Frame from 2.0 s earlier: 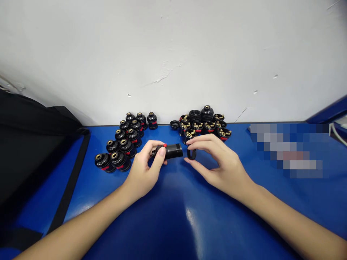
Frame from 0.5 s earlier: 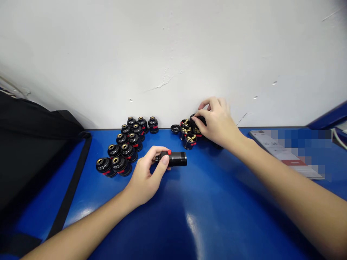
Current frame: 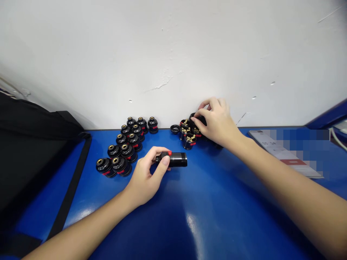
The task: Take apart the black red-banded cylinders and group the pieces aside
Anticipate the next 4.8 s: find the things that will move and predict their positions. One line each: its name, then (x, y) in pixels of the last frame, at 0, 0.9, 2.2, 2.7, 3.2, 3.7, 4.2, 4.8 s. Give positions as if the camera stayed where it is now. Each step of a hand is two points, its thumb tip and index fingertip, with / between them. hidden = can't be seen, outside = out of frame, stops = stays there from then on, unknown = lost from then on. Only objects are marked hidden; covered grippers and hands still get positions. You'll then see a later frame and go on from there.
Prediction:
black red-banded cylinder body: (177, 160) (181, 164) (177, 167) (176, 162) (186, 162) (183, 158) (186, 161) (198, 155)
black domed cap with brass tip: (161, 159) (166, 163) (163, 164) (163, 161) (170, 163) (161, 157) (157, 153) (160, 154)
left hand: (169, 156)/(171, 155) (172, 162)/(174, 160) (164, 151)/(163, 168) (165, 152)/(164, 165) (174, 169)/(177, 157) (159, 147)/(162, 159) (154, 144)/(159, 148) (157, 147)/(161, 149)
right hand: (194, 118)/(195, 119) (174, 157)/(178, 164) (172, 172)/(174, 166) (178, 170)/(179, 162) (180, 159)/(178, 163) (181, 166)/(187, 157) (184, 167)/(177, 154) (201, 156)/(189, 149)

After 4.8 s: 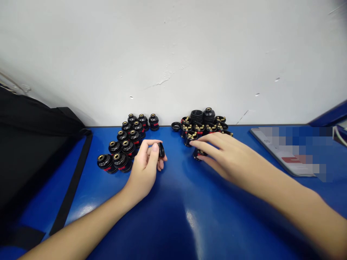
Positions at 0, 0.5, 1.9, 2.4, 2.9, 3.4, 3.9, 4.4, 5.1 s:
black red-banded cylinder body: (200, 152) (211, 140) (215, 138) stops
black domed cap with brass tip: (160, 150) (165, 149) (178, 121) stops
black red-banded cylinder body: (154, 124) (154, 124) (154, 124) (154, 124) (156, 124) (157, 124) (167, 143) (176, 153) (183, 162)
black domed cap with brass tip: (153, 118) (153, 118) (153, 118) (153, 118) (157, 124) (161, 130) (165, 137) (164, 154) (172, 162)
black threaded ring: (155, 129) (155, 129) hidden hidden hidden (157, 130) (166, 148) (182, 153) (189, 162)
left hand: (158, 143)/(162, 146) (171, 152)/(165, 145) (178, 127)/(180, 129) (175, 125)/(178, 129) (156, 116)/(156, 118) (153, 125)/(156, 121) (163, 143)/(170, 139) (174, 159)/(171, 148) (179, 169)/(181, 160)
right hand: (202, 153)/(190, 146) (215, 141)/(203, 135) (199, 157)/(192, 159) (199, 159)/(193, 160) (198, 159)/(193, 162) (198, 160)/(193, 162) (198, 159)/(192, 162) (191, 165)/(185, 150) (184, 170)/(184, 161)

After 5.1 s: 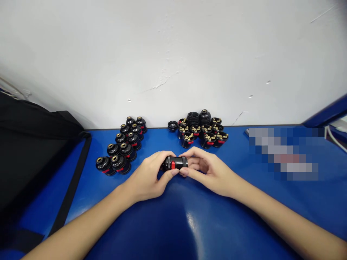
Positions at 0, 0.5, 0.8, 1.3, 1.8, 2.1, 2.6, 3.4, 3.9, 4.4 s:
black domed cap with brass tip: (168, 163) (167, 163) (164, 165) (167, 161) (166, 161) (165, 160) (165, 161) (163, 159) stops
left hand: (176, 169)/(177, 161) (175, 170)/(176, 164) (174, 165)/(172, 169) (175, 168)/(176, 158) (174, 166)/(177, 159) (174, 166)/(177, 159) (176, 167)/(178, 157) (174, 162)/(177, 154) (173, 162)/(174, 155) (174, 161)/(173, 155)
right hand: (180, 170)/(180, 162) (179, 170)/(179, 163) (180, 175)/(179, 164) (182, 168)/(178, 157) (183, 171)/(179, 153) (183, 170)/(178, 153) (182, 169)/(178, 154) (183, 168)/(179, 155) (183, 168)/(179, 154) (182, 168)/(179, 151)

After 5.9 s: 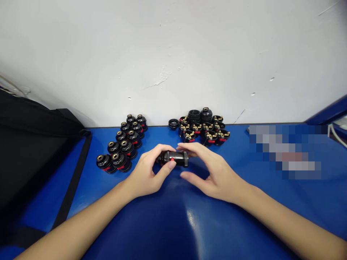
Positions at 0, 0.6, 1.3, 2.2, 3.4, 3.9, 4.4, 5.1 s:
black red-banded cylinder body: (177, 158) (180, 158) (175, 159) (174, 157) (175, 156) (170, 154) (166, 157) (165, 159)
black domed cap with brass tip: (165, 157) (168, 158) (161, 158) (160, 156) (161, 156) (158, 154) (155, 155) (151, 157)
black threaded ring: (185, 159) (189, 157) (184, 160) (184, 158) (185, 158) (193, 151) (192, 147) (168, 134)
left hand: (175, 161)/(176, 155) (177, 165)/(178, 152) (170, 153)/(170, 158) (170, 152)/(170, 158) (169, 152)/(170, 154) (162, 145)/(163, 162) (157, 147)/(159, 160) (154, 148)/(157, 160)
right hand: (182, 170)/(178, 149) (186, 162)/(179, 148) (185, 167)/(178, 155) (185, 165)/(180, 152) (186, 164)/(179, 150) (192, 158)/(189, 157) (190, 154)/(188, 153) (159, 130)/(160, 131)

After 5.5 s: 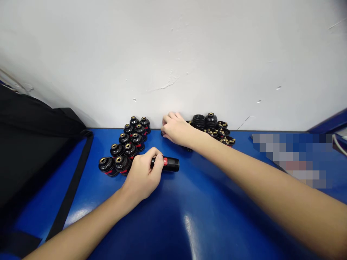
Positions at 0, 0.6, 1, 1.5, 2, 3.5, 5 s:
black red-banded cylinder body: (170, 164) (170, 163) (171, 162) (177, 159) (186, 165) (180, 167) (190, 165)
black domed cap with brass tip: (156, 162) (156, 161) (157, 161) (164, 158) (171, 163) stops
left hand: (161, 154)/(161, 165) (161, 153)/(162, 164) (163, 153)/(163, 163) (168, 156)/(172, 154) (180, 166)/(175, 165) (168, 154)/(168, 163) (170, 149)/(166, 163)
right hand: (164, 133)/(166, 133) (181, 145)/(180, 138) (196, 146)/(188, 141) (182, 152)/(178, 145) (181, 165)/(178, 171) (181, 177)/(185, 163) (191, 170)/(191, 178)

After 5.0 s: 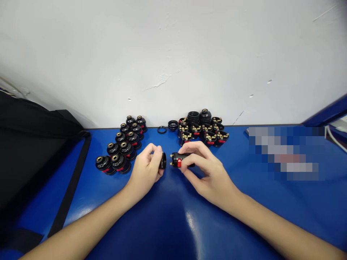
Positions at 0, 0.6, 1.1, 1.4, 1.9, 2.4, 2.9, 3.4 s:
black red-banded cylinder body: (182, 160) (193, 151) (194, 156) (197, 152) (197, 148) (196, 145) (197, 142) (198, 141)
black domed cap with brass tip: (162, 160) (163, 149) (168, 145) (165, 136) (174, 117) (174, 122) stops
left hand: (163, 145)/(160, 159) (167, 149)/(162, 142) (168, 150)/(167, 150) (164, 139)/(164, 141) (174, 121)/(175, 122) (174, 124)/(174, 126) (177, 124)/(175, 121) (160, 154)/(168, 152)
right hand: (183, 165)/(183, 172) (190, 157)/(189, 142) (194, 159)/(187, 148) (198, 153)/(194, 148) (203, 148)/(197, 145) (206, 148)/(196, 147) (205, 145)/(196, 142) (194, 152)/(190, 149)

